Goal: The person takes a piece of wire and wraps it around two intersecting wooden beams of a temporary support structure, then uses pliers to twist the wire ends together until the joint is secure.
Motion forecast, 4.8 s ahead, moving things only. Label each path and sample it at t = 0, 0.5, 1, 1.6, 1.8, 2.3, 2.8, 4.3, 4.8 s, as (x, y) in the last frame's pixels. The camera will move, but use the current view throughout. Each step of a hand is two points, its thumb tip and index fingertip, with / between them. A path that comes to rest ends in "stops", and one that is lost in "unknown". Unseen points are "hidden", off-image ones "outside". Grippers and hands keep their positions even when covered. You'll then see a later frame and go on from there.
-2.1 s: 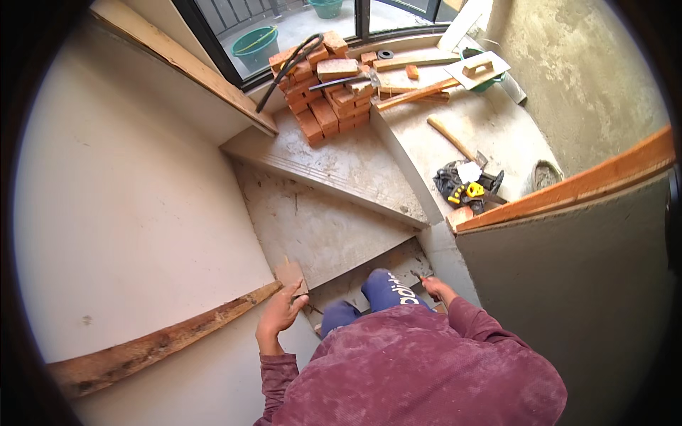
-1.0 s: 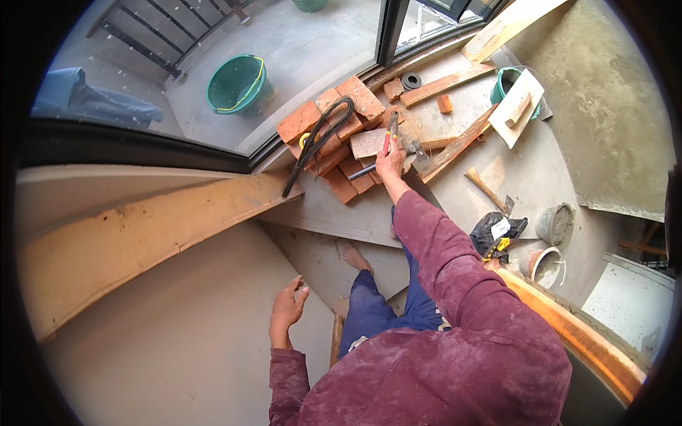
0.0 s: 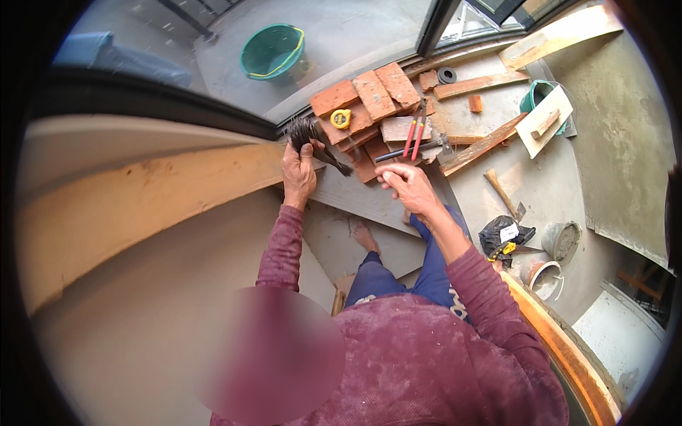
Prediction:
bundle of dark tie wire: (309, 136) (290, 225) (289, 248) (280, 254) (278, 254) (287, 252) (317, 178) (382, 98) (382, 98)
long thin piece of wire: hidden hidden (298, 267) (297, 269) (294, 266) (309, 272) (630, 235) (486, 238) (504, 284)
left hand: (311, 141)/(313, 140) (291, 254)/(291, 238) (291, 275)/(296, 263) (282, 276)/(289, 263) (282, 275)/(288, 262) (292, 269)/(297, 259) (318, 191)/(315, 185) (514, 200)/(517, 210) (551, 260)/(556, 261)
right hand: (387, 174)/(379, 175) (299, 257)/(304, 241) (299, 272)/(301, 261) (297, 268)/(298, 260) (292, 270)/(294, 262) (302, 258)/(309, 258) unknown

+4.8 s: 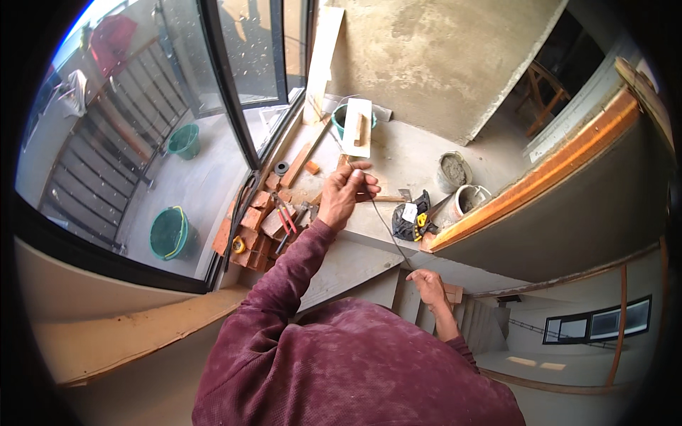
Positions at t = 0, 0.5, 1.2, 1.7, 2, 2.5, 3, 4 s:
long thin piece of wire: (382, 218) (435, 223) (470, 208) (452, 232) (445, 244) (438, 255) (443, 249) (432, 219)
left hand: (359, 169)/(371, 168) (363, 134)/(362, 132) (426, 151)/(430, 150) (429, 163)/(431, 158) (432, 172)/(433, 166) (435, 190)/(438, 181) (434, 195)/(441, 193) (400, 130)/(400, 127)
right hand: (413, 275)/(408, 280) (485, 288)/(484, 286) (499, 281)/(502, 272) (478, 297)/(479, 286) (469, 302)/(471, 293) (459, 302)/(461, 291) (463, 302)/(466, 290) (461, 301)/(459, 303)

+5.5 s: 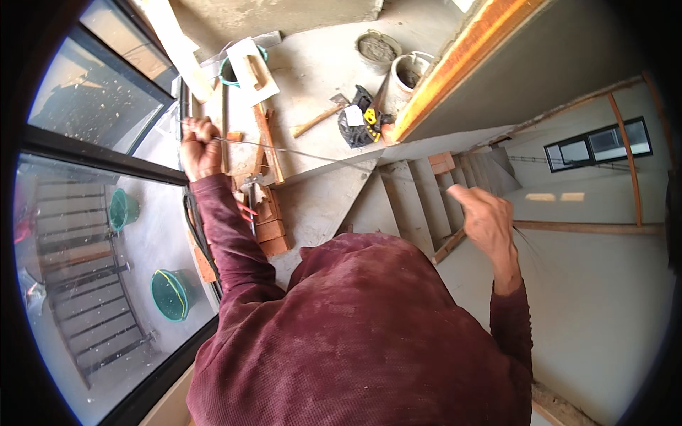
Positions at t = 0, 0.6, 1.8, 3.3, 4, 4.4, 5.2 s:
long thin piece of wire: (341, 162) (325, 171) (402, 118) (383, 172) (372, 174) (350, 194) (300, 209)
left hand: (186, 120)/(187, 127) (172, 97)/(177, 95) (398, 172)/(397, 170) (266, 108)/(272, 108) (221, 112)/(219, 109) (190, 139)/(187, 140) (144, 181)/(145, 182)
right hand: (467, 205)/(456, 191) (451, 246)/(444, 253) (407, 190)/(400, 172) (466, 220)/(465, 212) (495, 228)/(490, 237) (495, 236)/(490, 237) (466, 234)/(464, 233)

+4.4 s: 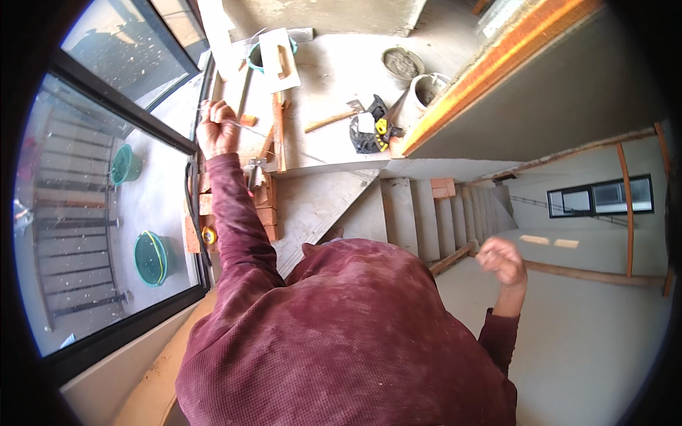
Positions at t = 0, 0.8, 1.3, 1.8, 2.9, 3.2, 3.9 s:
long thin piece of wire: (346, 181) (296, 186) (276, 200) (319, 122) (375, 175) (356, 181) (353, 197)
left hand: (208, 103)/(206, 104) (156, 133)/(156, 134) (130, 154)/(132, 158) (185, 107)/(197, 94) (274, 112)/(275, 121) (256, 98)/(259, 100) (274, 135)/(289, 138)
right hand: (480, 252)/(476, 252) (452, 243)/(450, 242) (417, 227)/(419, 232) (433, 168)/(433, 165) (432, 211)/(426, 224) (415, 238)/(416, 240) (443, 228)/(443, 230)

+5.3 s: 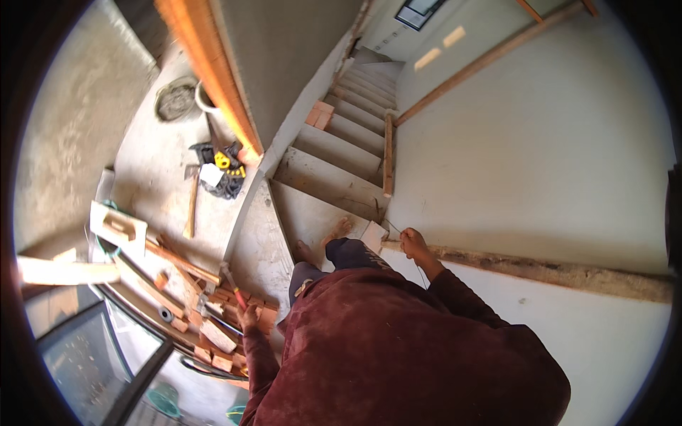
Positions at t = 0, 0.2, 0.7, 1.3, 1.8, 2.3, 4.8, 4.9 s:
red-handled pliers: (237, 293) (265, 239) (338, 140) (355, 56) (360, 70) (419, 38) outside outside
long thin piece of wire: (396, 230) (398, 219) hidden hidden (501, 116) (534, 84) hidden hidden
left hand: (253, 303)/(247, 301) (273, 257)/(267, 260) (341, 165)/(335, 161) (355, 63)/(352, 64) (356, 68)/(357, 74) (412, 45)/(415, 45) outside outside
right hand: (403, 235)/(400, 239) (408, 231)/(404, 236) (429, 214)/(426, 215) (438, 133)/(434, 134) (493, 130)/(489, 129) (513, 113)/(507, 112) (563, 1)/outside (584, 17)/(587, 15)

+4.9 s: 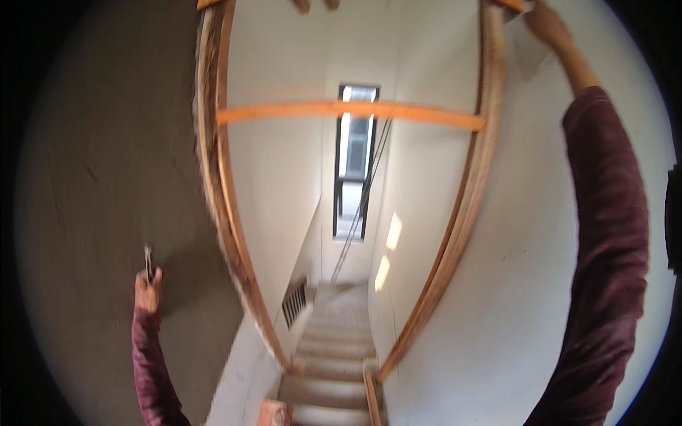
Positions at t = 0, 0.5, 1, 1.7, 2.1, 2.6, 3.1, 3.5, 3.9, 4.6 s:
red-handled pliers: (149, 268) (156, 233) (348, 21) (356, 18) (377, 2) outside outside outside outside (392, 35)
long thin piece of wire: hidden hidden hidden hidden hidden outside outside (399, 29) (391, 17) (394, 27)
left hand: (158, 270)/(158, 276) (168, 225)/(172, 227) (355, 7)/(358, 16) outside/(359, 7) outside outside outside outside outside (400, 9)/(411, 13)
right hand: (524, 7)/outside outside unknown

